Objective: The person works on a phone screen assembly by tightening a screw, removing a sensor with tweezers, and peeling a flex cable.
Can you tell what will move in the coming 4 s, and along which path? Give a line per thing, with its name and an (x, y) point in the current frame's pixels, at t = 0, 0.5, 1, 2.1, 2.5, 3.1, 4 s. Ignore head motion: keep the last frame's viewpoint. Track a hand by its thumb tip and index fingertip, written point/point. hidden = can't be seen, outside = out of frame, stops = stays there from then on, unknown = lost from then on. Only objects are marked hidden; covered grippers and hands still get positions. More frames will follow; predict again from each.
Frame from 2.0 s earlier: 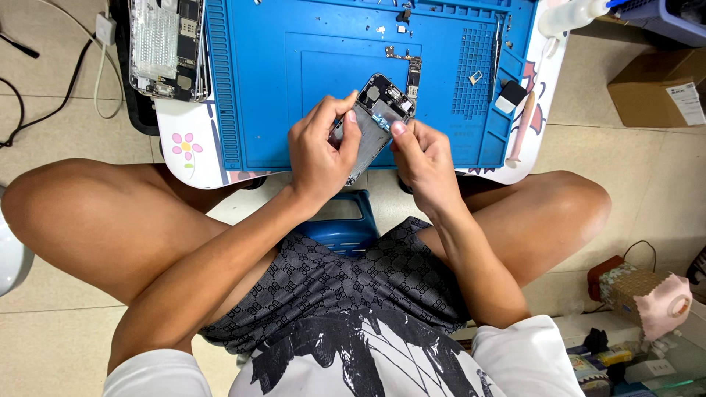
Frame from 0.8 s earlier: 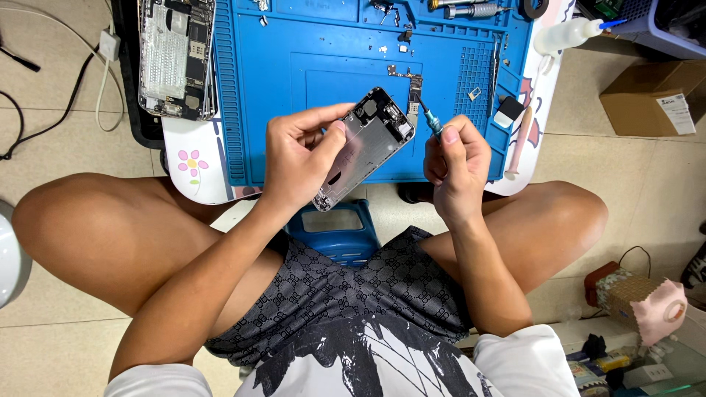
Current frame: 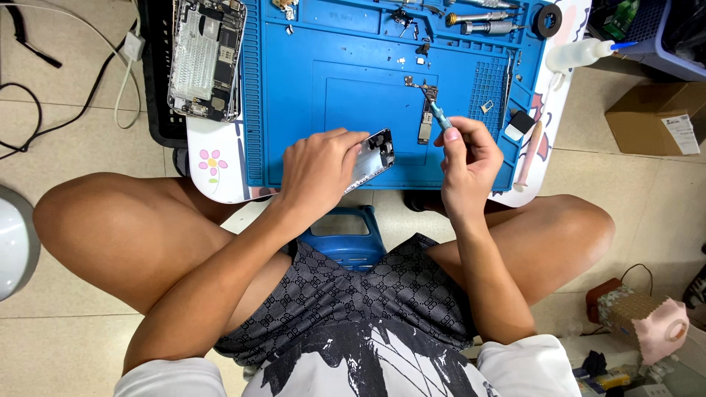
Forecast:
open phone housing: (359, 162) (352, 143) stops
light blue precision screwdriver: (445, 124) (398, 86) (353, 38) (440, 130) (447, 140) (450, 154) (460, 165)
left hand: (353, 144)/(365, 137) (354, 122)/(355, 122) (340, 120)/(347, 124) (408, 130)/(413, 111) (417, 135)/(420, 121) (410, 140)/(411, 138) (412, 155)/(409, 155)
right hand: (450, 128)/(442, 122) (402, 90)/(401, 77) (351, 37)/(349, 30) (450, 123)/(433, 129) (457, 130)/(438, 138) (462, 145)/(443, 149) (470, 162)/(465, 156)

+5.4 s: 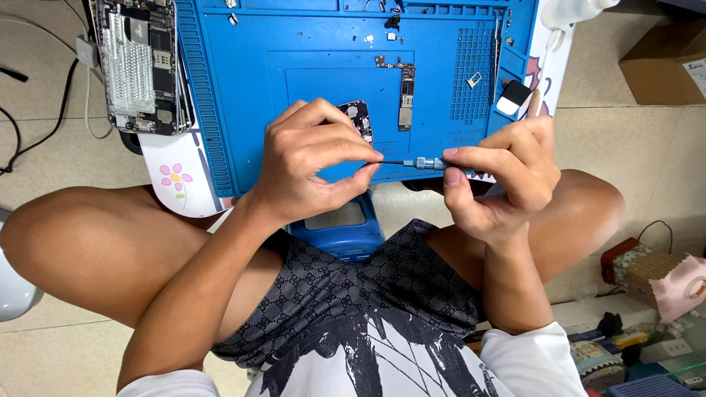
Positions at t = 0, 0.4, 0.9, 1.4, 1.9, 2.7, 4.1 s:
open phone housing: (327, 135) (327, 135) (327, 135) (327, 135) (327, 135) (325, 135) (373, 153)
light blue precision screwdriver: (437, 164) (439, 166) (437, 165) (434, 164) (421, 158) (431, 145) (395, 175)
left hand: (373, 158)/(374, 162) (372, 160)/(373, 164) (371, 160)/(372, 166) (371, 158)/(373, 165) (356, 151)/(359, 160) (324, 113)/(319, 103) (342, 146)/(348, 115)
right hand: (450, 163)/(446, 157) (449, 163)/(445, 156) (448, 161)/(445, 158) (441, 157)/(438, 146) (420, 157)/(419, 147) (428, 146)/(431, 137) (397, 179)/(401, 169)

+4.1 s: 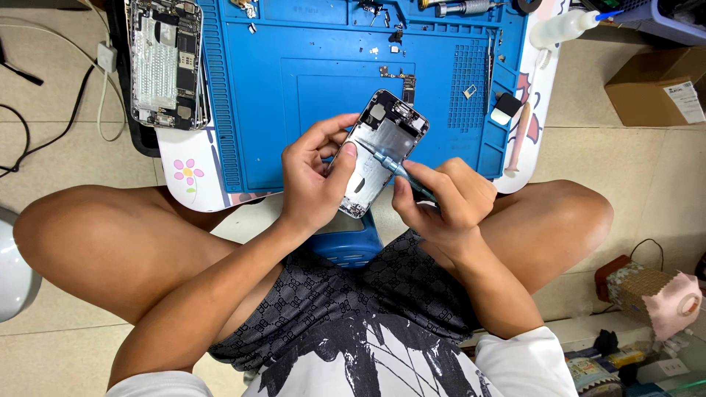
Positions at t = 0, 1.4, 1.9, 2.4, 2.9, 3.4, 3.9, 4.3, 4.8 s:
left hand: (349, 145)/(355, 117) (348, 153)/(355, 127) (348, 153)/(354, 124) (349, 154)/(357, 125) (350, 154)/(357, 126) (350, 154)/(357, 126) (351, 156)/(357, 128) (354, 153)/(360, 127) (359, 154)/(363, 129)

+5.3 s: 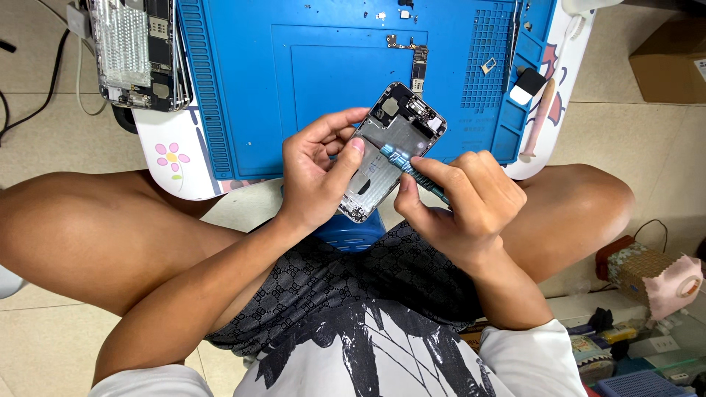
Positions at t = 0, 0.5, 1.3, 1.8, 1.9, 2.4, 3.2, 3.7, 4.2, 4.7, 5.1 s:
open phone housing: (385, 152) (387, 154) (378, 145) (373, 141) (372, 140) (372, 141) (365, 136) (363, 140) (359, 148) (346, 144) (358, 146)
light blue precision screwdriver: (406, 165) (406, 166) (407, 162) (398, 158) (398, 156) (397, 156) (391, 150) (389, 153) (386, 157) (371, 158) (382, 160)
left hand: (360, 139)/(366, 110) (362, 142)/(369, 113) (352, 142)/(355, 112) (347, 135)/(353, 109) (347, 135)/(354, 110) (348, 135)/(358, 112) (343, 129)/(353, 104) (342, 137)/(348, 110) (338, 144)/(342, 117) (329, 141)/(331, 117) (340, 142)/(349, 120)
right hand: (407, 171)/(410, 162) (407, 169)/(411, 163) (407, 170)/(424, 163) (403, 161)/(412, 165) (413, 153)/(409, 168) (408, 149)/(399, 180) (393, 148)/(403, 164) (391, 150)/(399, 158) (390, 149)/(396, 160) (375, 146)/(375, 178) (392, 142)/(385, 180)

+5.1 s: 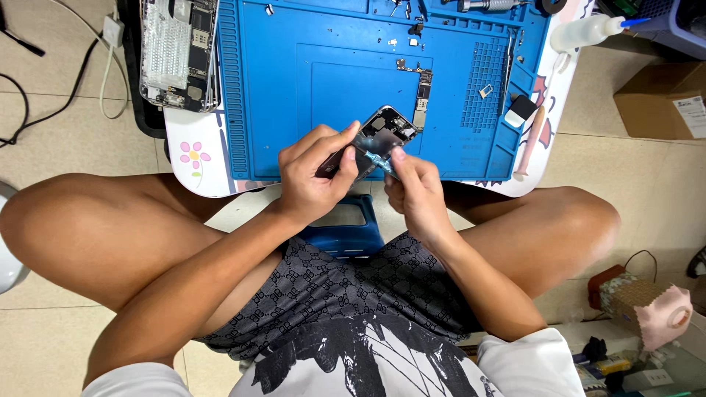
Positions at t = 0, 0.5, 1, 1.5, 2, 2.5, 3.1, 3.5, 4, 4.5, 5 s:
open phone housing: (366, 148) (364, 146) (368, 145) (368, 141) (376, 142) (373, 139) (382, 144) (372, 123) (385, 143) (403, 164) (405, 154)
light blue precision screwdriver: (386, 165) (384, 160) (387, 159) (385, 158) (396, 156) (395, 154) (397, 158) (456, 139) (555, 96) (468, 141) (484, 116)
left hand: (350, 145)/(359, 124) (347, 140)/(354, 118) (350, 139)/(356, 116) (350, 136)/(358, 113) (358, 135)/(365, 114) (357, 133)/(365, 111) (364, 140)/(378, 121) (353, 105)/(363, 89) (374, 122)/(385, 104) (405, 145)/(415, 132) (407, 135)/(415, 122)
right hand: (396, 149)/(388, 184) (387, 160)/(391, 165) (388, 155)/(393, 172) (389, 154)/(389, 175) (400, 151)/(399, 172) (394, 152)/(399, 170) (402, 151)/(401, 180) (473, 131)/(449, 154) (539, 102)/(528, 95) (436, 129)/(434, 144) (468, 115)/(454, 103)

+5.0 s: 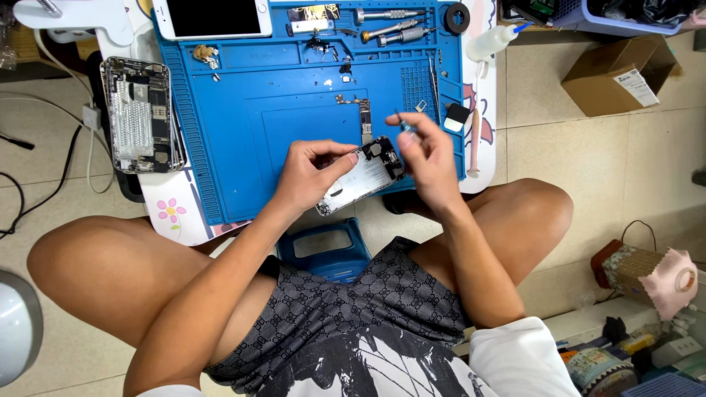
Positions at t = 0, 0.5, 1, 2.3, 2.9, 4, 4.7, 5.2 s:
open phone housing: (357, 175) (348, 167) (344, 170) (316, 137) (309, 130) (311, 130) (308, 133) (313, 137)
light blue precision screwdriver: (409, 131) (467, 64) (454, 61) stops
metal tweezers: (435, 89) (435, 89) (435, 89) (436, 87) (401, 58) (395, 82) (360, 129) (350, 136)
left hand: (355, 159)/(359, 147) (347, 145)/(352, 141) (337, 154)/(341, 132) (292, 108)/(334, 103) (289, 107)/(331, 127) (290, 111)/(333, 130) (291, 127)/(326, 119) (306, 138)/(333, 121)
right hand: (397, 132)/(387, 124) (462, 56)/(463, 60) (423, 73)/(412, 71) (439, 81)/(442, 82) (391, 52)/(386, 51) (356, 63)/(359, 66) (349, 124)/(343, 122) (341, 126)/(333, 124)

